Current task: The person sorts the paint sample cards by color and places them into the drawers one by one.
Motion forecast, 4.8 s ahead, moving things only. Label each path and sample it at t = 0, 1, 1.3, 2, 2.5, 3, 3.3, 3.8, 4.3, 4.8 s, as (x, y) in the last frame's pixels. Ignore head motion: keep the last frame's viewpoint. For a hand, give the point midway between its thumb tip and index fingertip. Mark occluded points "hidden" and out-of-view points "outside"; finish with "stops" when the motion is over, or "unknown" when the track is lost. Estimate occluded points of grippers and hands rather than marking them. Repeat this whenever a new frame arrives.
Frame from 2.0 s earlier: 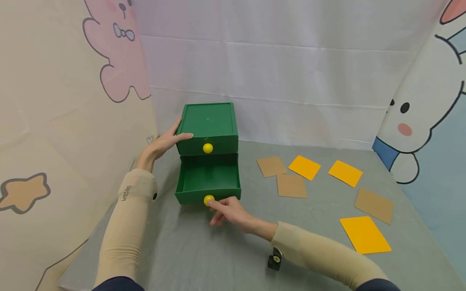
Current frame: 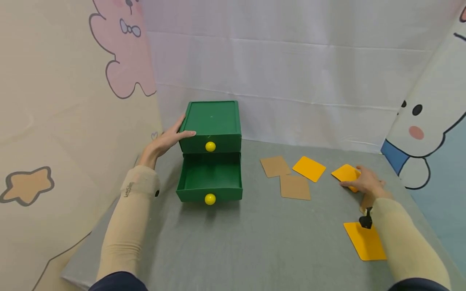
yellow paint sample card: (349, 176) (321, 165) (306, 166) (278, 169) (255, 167) (236, 168) (225, 170) (221, 179) stops
right hand: (350, 175) (321, 165) (307, 168) (277, 171) (254, 169) (235, 171) (225, 173) (227, 168) (296, 161) (305, 167)

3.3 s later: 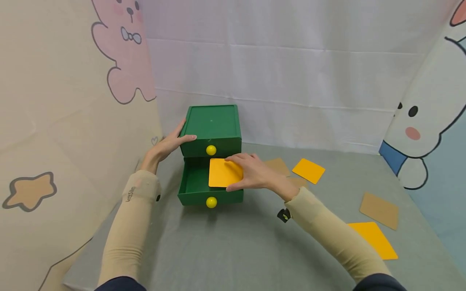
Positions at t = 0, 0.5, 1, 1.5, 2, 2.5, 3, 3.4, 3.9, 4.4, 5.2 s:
yellow paint sample card: (226, 173) (221, 183) stops
yellow paint sample card: (309, 171) (309, 171) (309, 171) (306, 168) (305, 169) (300, 165) (292, 164) (284, 166) (272, 169) (259, 171) (228, 173)
right hand: (225, 175) (227, 170) (296, 163) (305, 169) (305, 169) (300, 164) (292, 165) (284, 168) (271, 170) (257, 171) (227, 174)

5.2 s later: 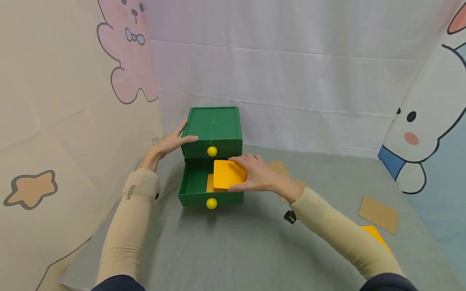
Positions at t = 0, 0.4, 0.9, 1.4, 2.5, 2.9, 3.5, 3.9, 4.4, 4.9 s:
yellow paint sample card: (229, 174) (223, 174) (220, 173) (221, 182) stops
yellow paint sample card: (374, 236) (374, 236) (374, 236) (374, 236) (360, 240) (352, 233) (320, 208) (300, 195) (273, 187) (248, 177)
right hand: (228, 175) (221, 176) (218, 176) (264, 179) (359, 237) (351, 232) (321, 203) (301, 191) (273, 181) (249, 171)

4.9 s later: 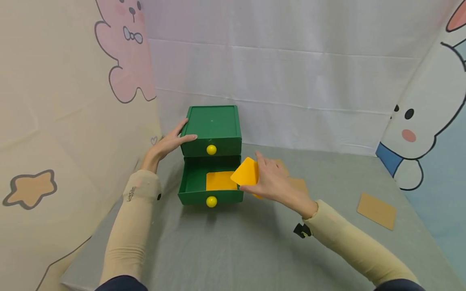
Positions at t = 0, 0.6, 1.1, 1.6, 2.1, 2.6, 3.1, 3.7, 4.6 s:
green drawer with yellow knob: (211, 182) (211, 182) (211, 182) (211, 182) (211, 182) (211, 182) (211, 181) (211, 179) (212, 170)
yellow paint sample card: (248, 175) (226, 174) (218, 172) (219, 179) stops
right hand: (248, 170) (226, 168) (217, 167) (215, 175) (213, 216) (206, 206) (205, 203) (206, 199) (207, 180)

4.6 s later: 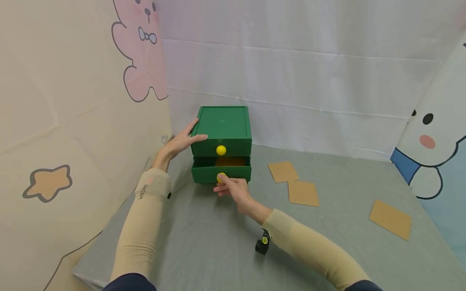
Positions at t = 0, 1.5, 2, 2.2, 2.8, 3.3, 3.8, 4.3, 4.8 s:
green drawer with yellow knob: hidden (221, 178) (221, 178) (221, 178) (221, 178) (223, 177) (222, 180) (222, 186) (223, 190)
right hand: (216, 180) (217, 171) (217, 169) (217, 170) (219, 184) (219, 183) (218, 188) (218, 198) (218, 208)

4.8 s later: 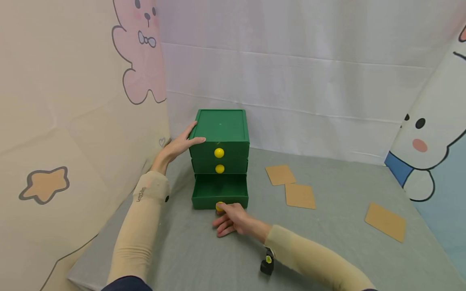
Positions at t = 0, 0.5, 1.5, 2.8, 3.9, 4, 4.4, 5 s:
brown paint sample card: (300, 196) (300, 196) (300, 196) (298, 194) (241, 188) (237, 188) (230, 188) (226, 197)
right hand: (215, 210) (214, 219) (290, 187) (292, 191) (238, 189) (235, 190) (226, 191) (263, 173)

